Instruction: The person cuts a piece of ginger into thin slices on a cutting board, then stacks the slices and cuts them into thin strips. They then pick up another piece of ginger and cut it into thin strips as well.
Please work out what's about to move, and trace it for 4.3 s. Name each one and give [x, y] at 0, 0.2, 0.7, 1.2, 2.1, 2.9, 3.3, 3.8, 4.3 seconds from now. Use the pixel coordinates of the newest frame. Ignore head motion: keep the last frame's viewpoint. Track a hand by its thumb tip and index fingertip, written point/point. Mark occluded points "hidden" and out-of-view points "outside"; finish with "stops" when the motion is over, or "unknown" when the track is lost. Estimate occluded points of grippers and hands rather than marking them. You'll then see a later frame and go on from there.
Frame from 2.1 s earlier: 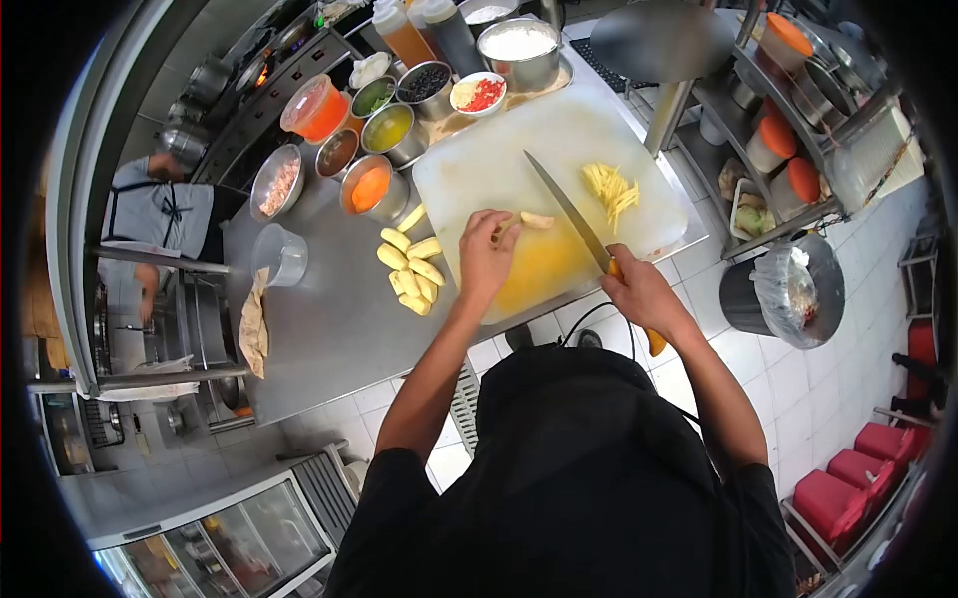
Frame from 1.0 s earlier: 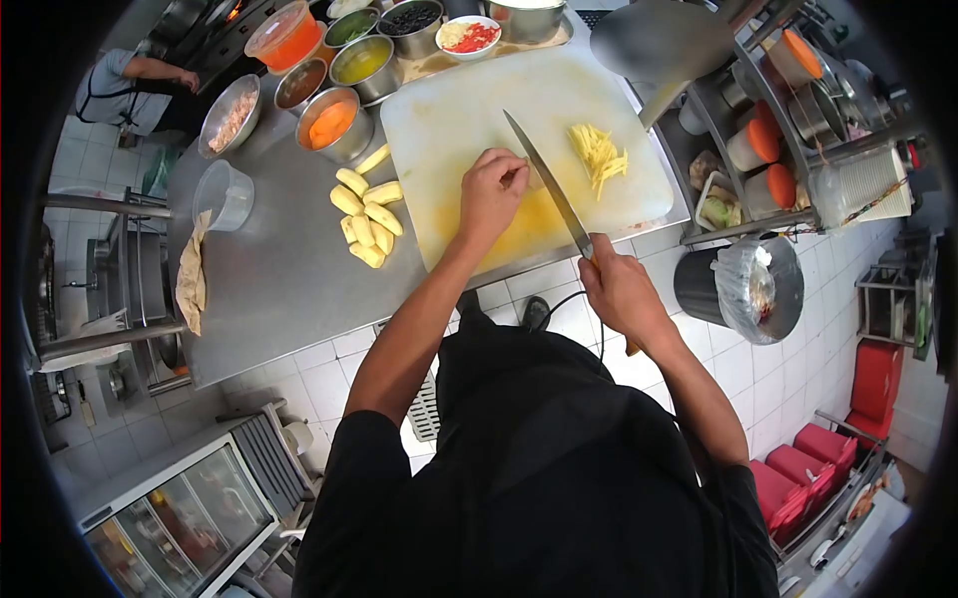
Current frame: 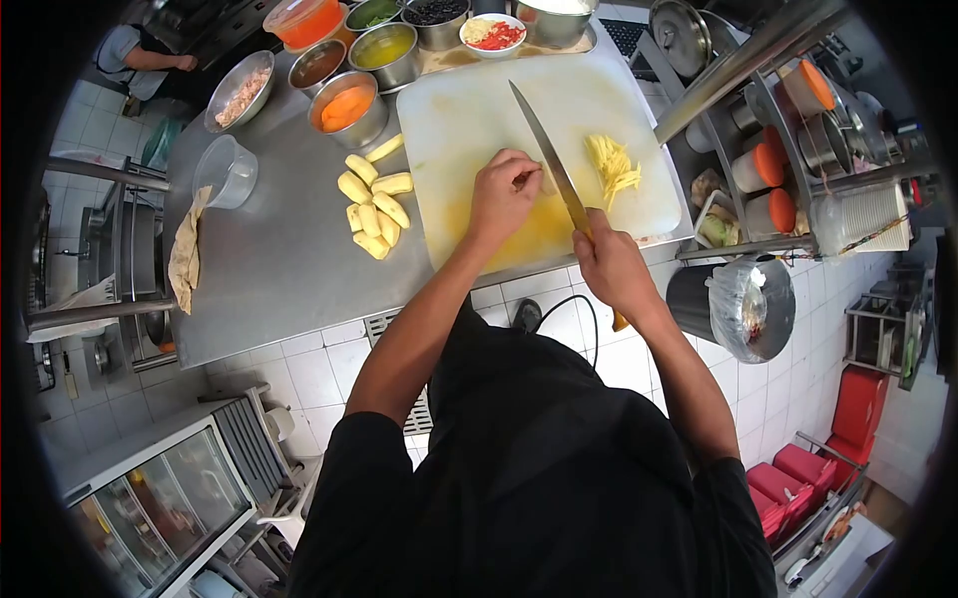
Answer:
chef's knife with orange handle: [572, 202] [570, 201] [559, 189] [563, 186] [561, 186] [561, 179] [561, 186] [558, 184] [556, 176]
right hand: [580, 237]/[587, 220] [578, 237]/[587, 223] [563, 212]/[573, 208] [571, 217]/[582, 212] [568, 217]/[579, 211] [568, 208]/[579, 204] [567, 216]/[581, 211] [566, 213]/[579, 212] [562, 205]/[574, 204]

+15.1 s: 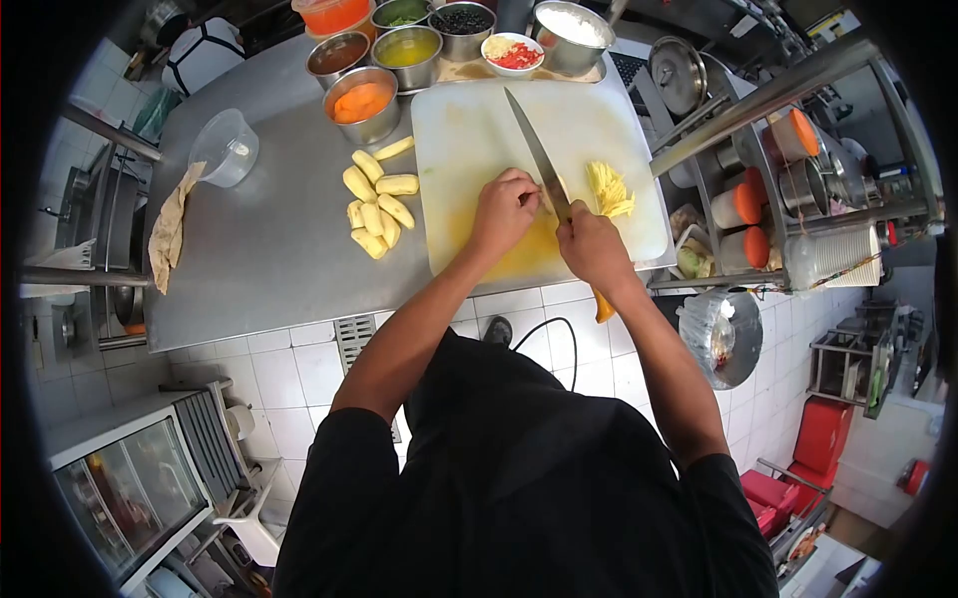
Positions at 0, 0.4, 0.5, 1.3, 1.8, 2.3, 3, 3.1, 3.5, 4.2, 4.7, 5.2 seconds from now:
chef's knife with orange handle: [558, 199] [557, 200] [559, 200] [557, 197] [560, 202] [560, 202] [558, 201] [558, 202] [558, 201] [573, 191] [585, 198] [567, 216]
right hand: [564, 222]/[574, 224] [565, 224]/[574, 225] [565, 223]/[574, 224] [563, 223]/[573, 224] [565, 228]/[576, 231] [566, 230]/[578, 232] [564, 225]/[575, 229] [564, 226]/[575, 229] [565, 227]/[575, 228] [575, 218]/[584, 221] [586, 221]/[591, 223] [574, 240]/[584, 242]

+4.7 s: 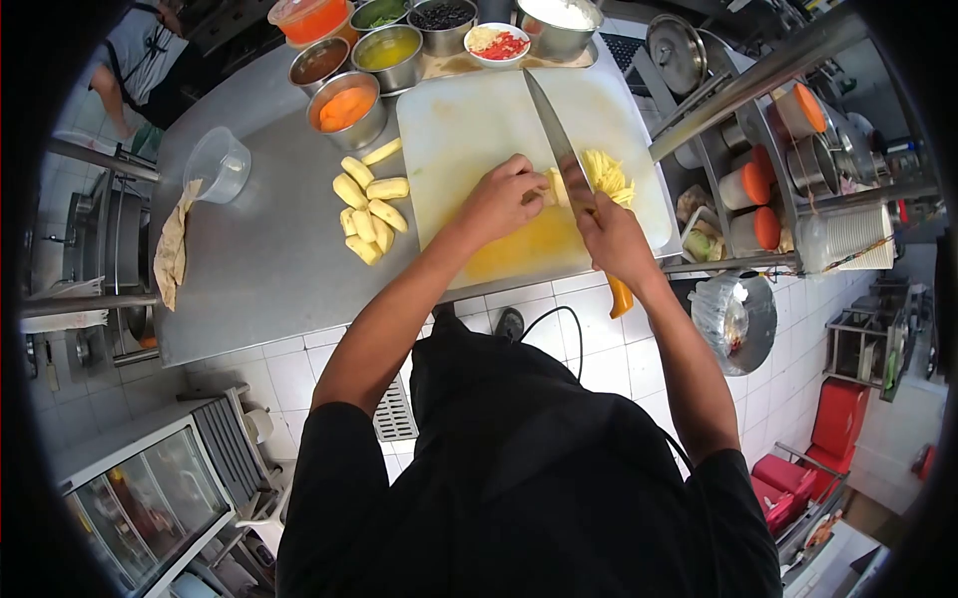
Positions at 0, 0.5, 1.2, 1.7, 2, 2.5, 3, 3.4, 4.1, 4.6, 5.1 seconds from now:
chef's knife with orange handle: [579, 190] [562, 210] [558, 203] [556, 205] [555, 204] [554, 204] [551, 203] [553, 190] [550, 201] [545, 197] [555, 197]
right hand: [582, 215]/[588, 216] [570, 235]/[581, 236] [565, 234]/[577, 236] [562, 234]/[574, 236] [563, 233]/[574, 235] [561, 230]/[572, 233] [557, 228]/[568, 228] [561, 218]/[573, 221] [558, 224]/[569, 227] [553, 221]/[563, 222] [562, 220]/[572, 222]

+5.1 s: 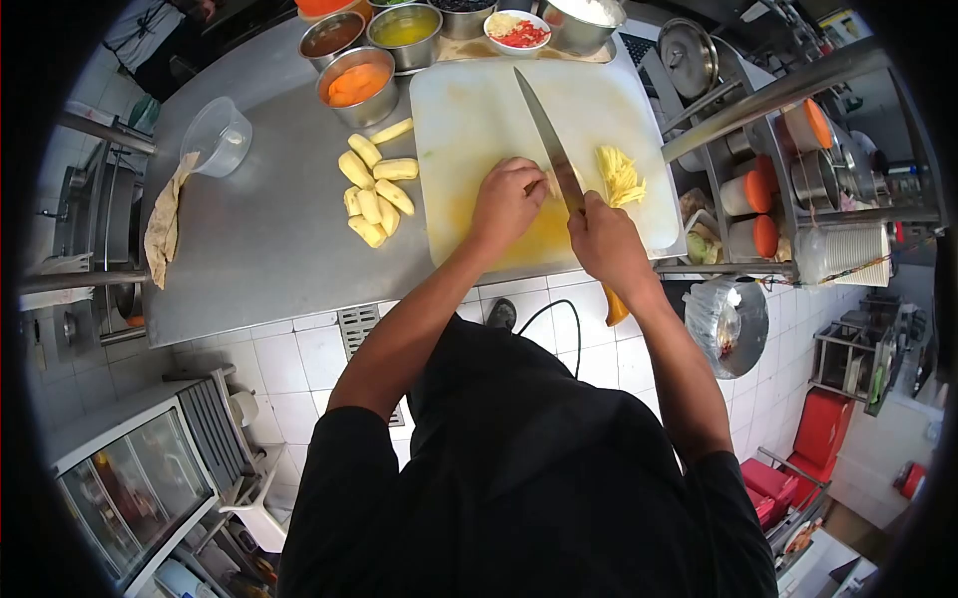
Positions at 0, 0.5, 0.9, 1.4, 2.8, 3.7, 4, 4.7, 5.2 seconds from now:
chef's knife with orange handle: [570, 190] [570, 194] [573, 190] [578, 192] [578, 200] [576, 200] [572, 204] [632, 200] [625, 219]
peeled piece of ginger: [549, 181] [549, 182] [550, 181] [551, 182] [549, 182] [551, 182] [555, 181] [581, 183] [580, 186]
left hand: [543, 183]/[542, 179] [544, 187]/[544, 182] [544, 187]/[545, 185] [544, 187]/[545, 184] [545, 188]/[543, 184] [546, 185]/[545, 181] [546, 186]/[546, 182] [577, 179]/[578, 169] [585, 195]/[586, 162]
right hand: [577, 213]/[586, 216] [574, 218]/[581, 221] [577, 214]/[571, 206] [581, 215]/[574, 220] [579, 220]/[578, 231] [583, 224]/[584, 231] [579, 225]/[583, 233] [633, 226]/[630, 234] [628, 243]/[631, 250]

